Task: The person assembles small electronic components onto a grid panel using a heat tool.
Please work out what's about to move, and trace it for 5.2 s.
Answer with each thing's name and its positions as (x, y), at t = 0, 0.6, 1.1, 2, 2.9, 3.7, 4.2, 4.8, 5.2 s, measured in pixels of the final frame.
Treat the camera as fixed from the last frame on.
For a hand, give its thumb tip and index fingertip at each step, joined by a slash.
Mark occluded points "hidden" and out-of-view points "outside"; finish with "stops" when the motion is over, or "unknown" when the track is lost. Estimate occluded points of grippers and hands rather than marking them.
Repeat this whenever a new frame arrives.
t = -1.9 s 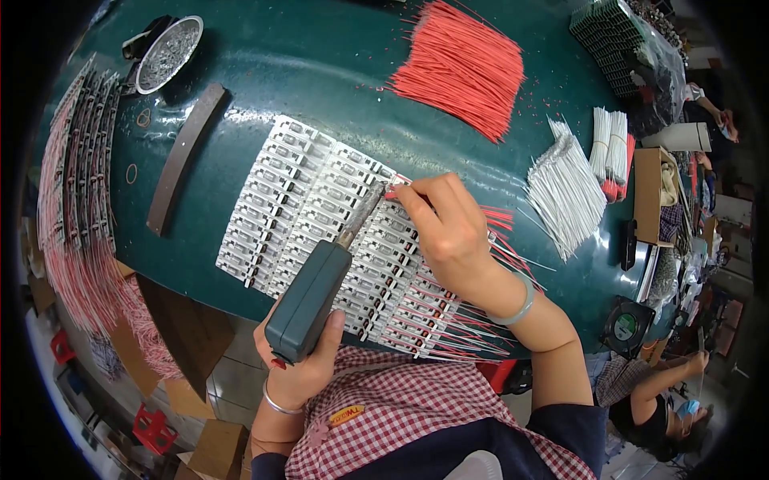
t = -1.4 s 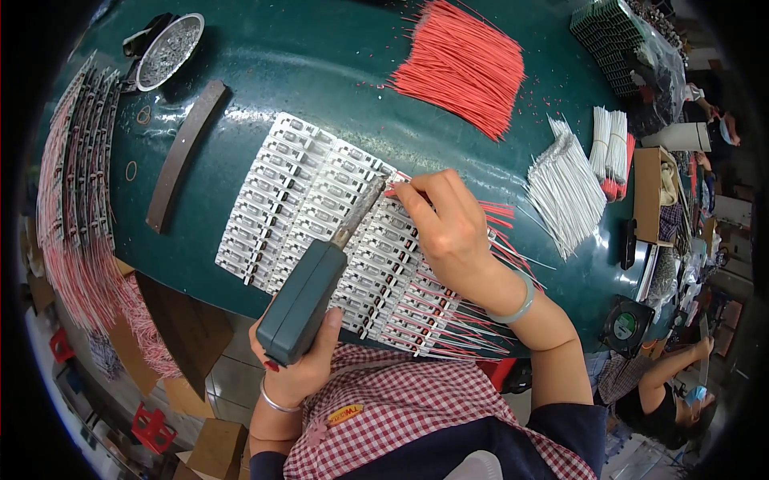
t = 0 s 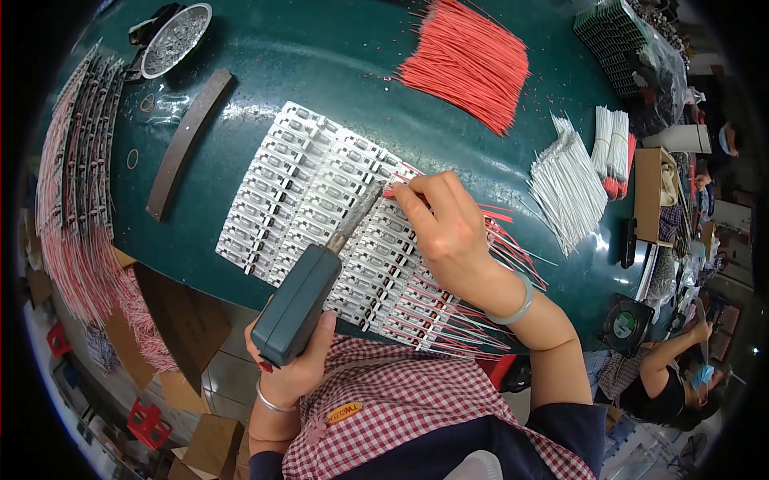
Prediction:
dark green soldering gun: (306, 286) (304, 296) (313, 293) (304, 302) (298, 312) (312, 308) (297, 319) (307, 317) (300, 325)
small bunch of red wires: (449, 205) (444, 217) (443, 214) (440, 224) (437, 225) (433, 230) (433, 230) (428, 238) (427, 238)
left hand: (327, 320)/(310, 294) (326, 322)/(311, 305) (329, 321)/(315, 305) (323, 329)/(309, 313) (319, 333)/(306, 318) (323, 336)/(312, 319) (318, 342)/(304, 324) stops
right hand: (410, 215)/(403, 186) (405, 226)/(399, 202) (409, 224)/(393, 197) (402, 236)/(394, 210) (401, 238)/(392, 212) (399, 239)/(385, 217) (399, 242)/(388, 219) (391, 246)/(382, 227) (396, 248)/(380, 226)

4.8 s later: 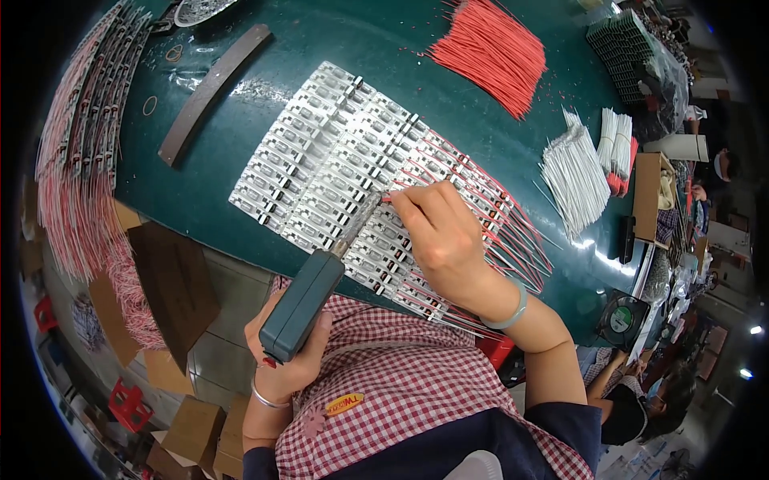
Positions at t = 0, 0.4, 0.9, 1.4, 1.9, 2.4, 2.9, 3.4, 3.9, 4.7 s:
dark green soldering gun: (311, 288) (303, 296) (293, 301) (311, 293) (291, 304) (307, 299) (292, 312) (298, 311) (294, 312) (263, 299)
small bunch of red wires: (445, 211) (444, 211) (442, 218) (441, 219) (441, 217) (437, 223) (436, 224) (432, 229) (432, 230) hidden
left hand: (323, 319)/(310, 295) (320, 320)/(308, 300) (316, 323)/(303, 307) (322, 324)/(311, 304) (316, 325)/(302, 311) (320, 326)/(308, 309) (317, 331)/(303, 315) (317, 333)/(305, 321) (314, 333)/(301, 319) (293, 320)/(265, 292)
right hand: (405, 218)/(400, 195) (411, 220)/(398, 194) (410, 230)/(396, 203) (404, 229)/(396, 205) (404, 227)/(396, 201) (402, 235)/(391, 209) (399, 234)/(392, 210) (401, 237)/(384, 218) (396, 244)/(385, 215) (464, 66)/(464, 62)

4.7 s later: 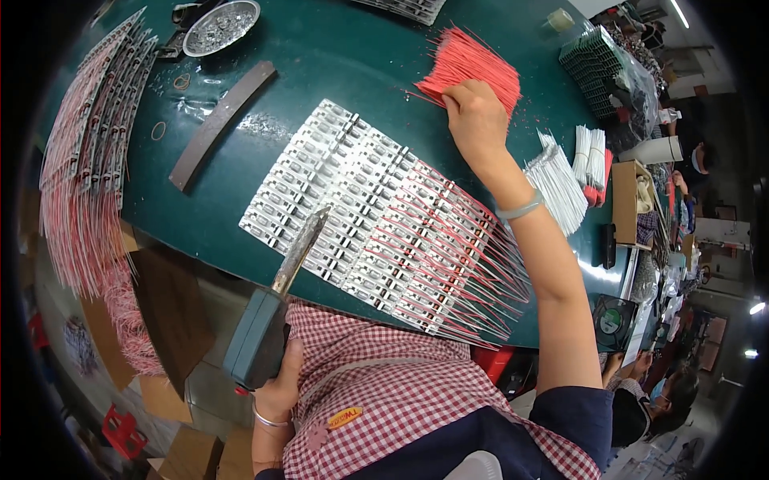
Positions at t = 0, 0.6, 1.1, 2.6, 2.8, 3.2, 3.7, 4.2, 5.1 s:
dark green soldering gun: (264, 322) (266, 318) (267, 326) (284, 345) (288, 345) (296, 339) (296, 338) (282, 349) (281, 353)
small bunch of red wires: (466, 102) (481, 119) (416, 264) (412, 265) (410, 272) (409, 270) (408, 269) (407, 272) (404, 277)
left hand: (293, 342)/(266, 315) (298, 344)/(271, 315) (298, 352)/(272, 319) (308, 360)/(294, 347) (309, 361)/(295, 348) (311, 361)/(299, 348) (312, 360)/(300, 349) (305, 365)/(293, 354) (304, 369)/(288, 352)
right hand: (444, 99)/(445, 95) (456, 146)/(446, 137) (393, 262)/(380, 249) (383, 271)/(374, 252) (380, 277)/(373, 258) (379, 277)/(371, 256) (376, 276)/(370, 253) (375, 277)/(371, 257) (369, 282)/(365, 264)

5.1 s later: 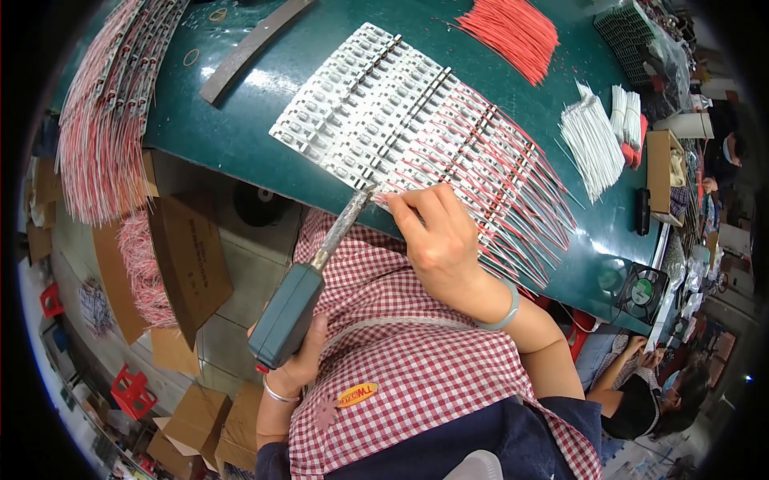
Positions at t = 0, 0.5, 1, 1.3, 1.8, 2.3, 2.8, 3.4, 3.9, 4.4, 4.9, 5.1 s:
dark green soldering gun: (296, 299) (271, 286) (258, 256) (268, 246) (261, 252) (259, 238) (263, 239) (259, 264) (278, 293) (309, 300) (304, 306) (304, 304)
small bunch of red wires: (439, 214) (495, 132) hidden hidden hidden hidden hidden hidden hidden hidden hidden hidden
small bunch of white wires: hidden hidden hidden hidden hidden (600, 127) (610, 128) (562, 112) (436, 221) stops
left hand: (320, 318)/(303, 297) (303, 305)/(280, 277) (290, 280)/(265, 251) (299, 271)/(279, 242) (293, 276)/(265, 246) (287, 259)/(273, 237) (296, 266)/(274, 236) (298, 291)/(269, 253) (309, 320)/(288, 291) (325, 321)/(313, 307) stops
right hand: (400, 218)/(397, 196) (463, 123)/(454, 107) (549, 114)/(550, 94) (553, 146)/(555, 120) (522, 105)/(523, 96) (589, 118)/(590, 111) (603, 117)/(603, 112) (539, 116)/(533, 107) (404, 229)/(394, 206) (403, 232)/(394, 206) (407, 230)/(391, 207) (408, 229)/(391, 207)

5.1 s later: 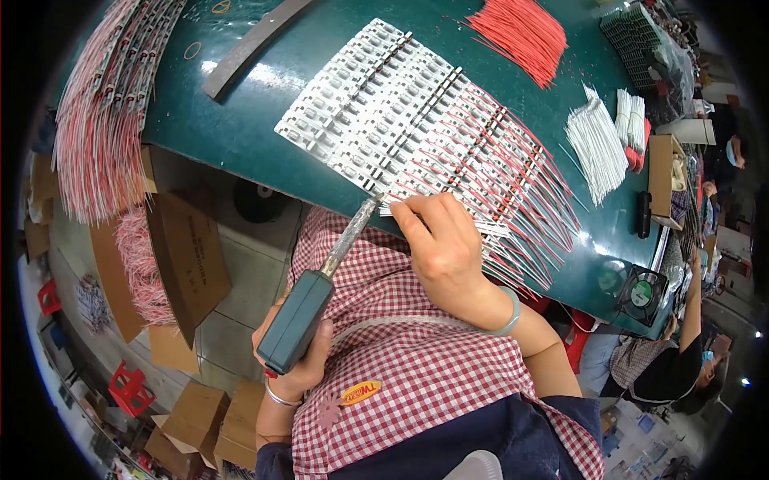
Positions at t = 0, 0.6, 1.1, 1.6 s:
small bunch of white wires: (443, 220) (449, 212) (446, 212) (455, 204)
right hand: (415, 227)/(398, 204) (413, 225)/(407, 192) (416, 220)/(401, 192) (420, 218)/(413, 182)

